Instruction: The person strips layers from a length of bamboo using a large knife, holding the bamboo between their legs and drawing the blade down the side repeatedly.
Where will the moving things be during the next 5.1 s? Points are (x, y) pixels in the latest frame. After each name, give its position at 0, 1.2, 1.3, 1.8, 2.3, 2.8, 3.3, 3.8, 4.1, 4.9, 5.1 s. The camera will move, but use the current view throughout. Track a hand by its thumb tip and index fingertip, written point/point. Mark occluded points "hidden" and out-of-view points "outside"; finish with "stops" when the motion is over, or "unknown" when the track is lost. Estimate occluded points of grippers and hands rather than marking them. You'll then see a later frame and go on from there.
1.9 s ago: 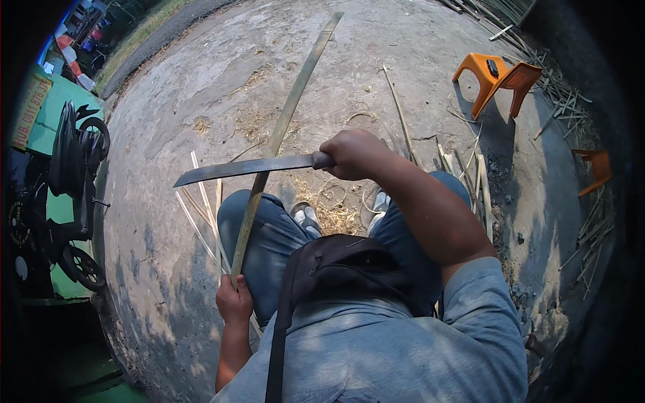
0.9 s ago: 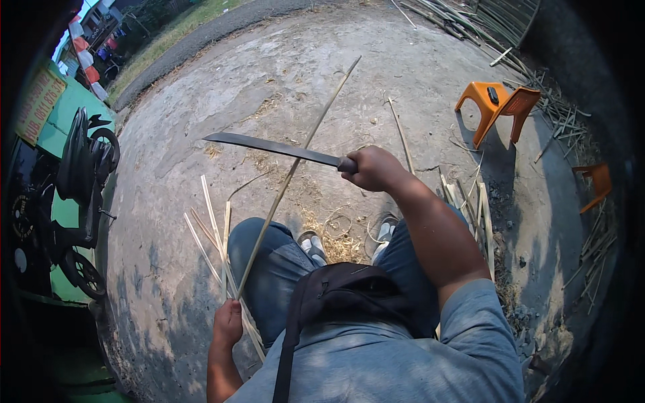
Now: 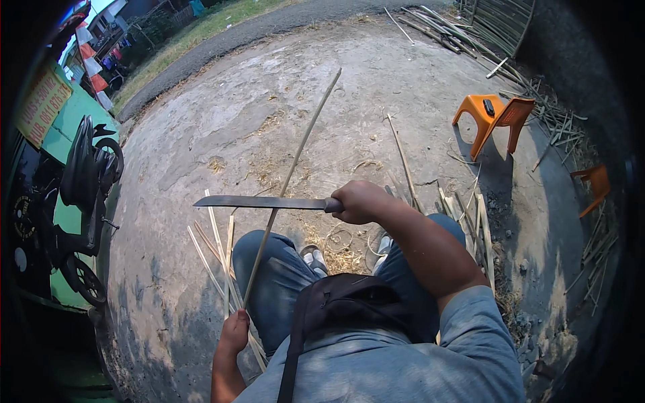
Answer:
large machete knife: (274, 203) (293, 160) (284, 172) (282, 177) (267, 230) (277, 174) (276, 191) (269, 215) (270, 229) (271, 193) (271, 194)
long green bamboo strip: (281, 193) (283, 186) (282, 186) (281, 186) (281, 183) (278, 184) (277, 182) (279, 182) (278, 180) (273, 177) (274, 178)
right hand: (339, 213)/(340, 206) (346, 193)/(347, 187) (342, 202)/(342, 195) (343, 199)/(344, 193) (333, 221)/(331, 215) (338, 204)/(338, 197) (340, 204)/(339, 196) (335, 220)/(335, 213) (335, 223)/(335, 214) (337, 211)/(337, 203) (337, 210)/(337, 202)

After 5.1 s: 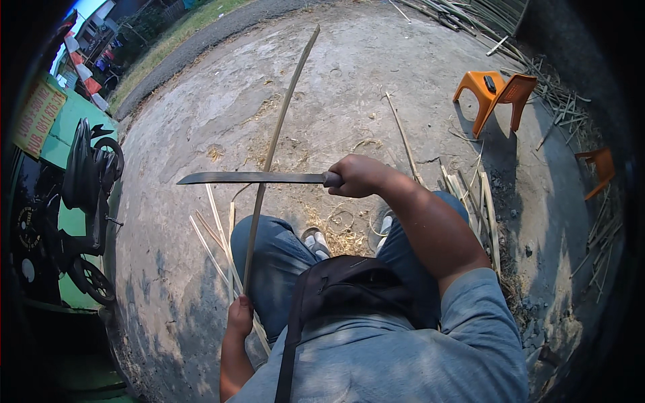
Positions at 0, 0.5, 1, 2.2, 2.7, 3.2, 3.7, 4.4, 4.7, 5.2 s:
large machete knife: (265, 177) (264, 178) (265, 179) (267, 200) (263, 191) (265, 203) (266, 203) (267, 201) (265, 202) (268, 182)

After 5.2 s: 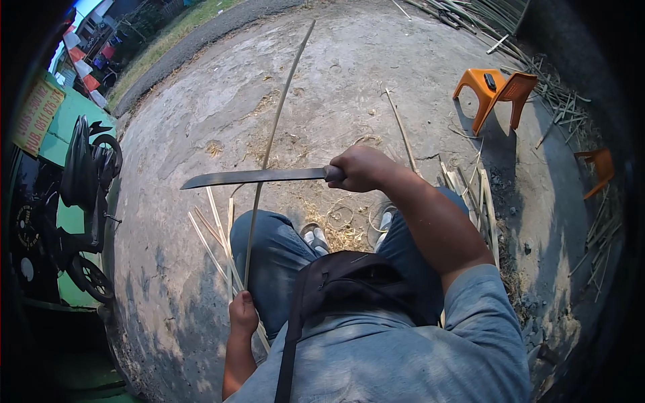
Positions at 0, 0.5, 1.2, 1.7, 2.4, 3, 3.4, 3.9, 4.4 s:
large machete knife: (268, 175) (264, 174) (266, 186) (280, 146) (277, 145) (266, 171) (262, 197) (278, 143) (267, 215)
long green bamboo strip: (266, 157) (270, 158) (279, 171) (284, 169) (282, 166) (279, 163) (279, 163) (282, 165) (281, 158)
right hand: (335, 184)/(338, 176) (332, 181)/(336, 176) (332, 191)/(335, 183) (340, 170)/(343, 162) (339, 172)/(342, 164) (335, 178)/(338, 171) (332, 194)/(332, 187) (342, 166)/(342, 160) (333, 194)/(334, 188)

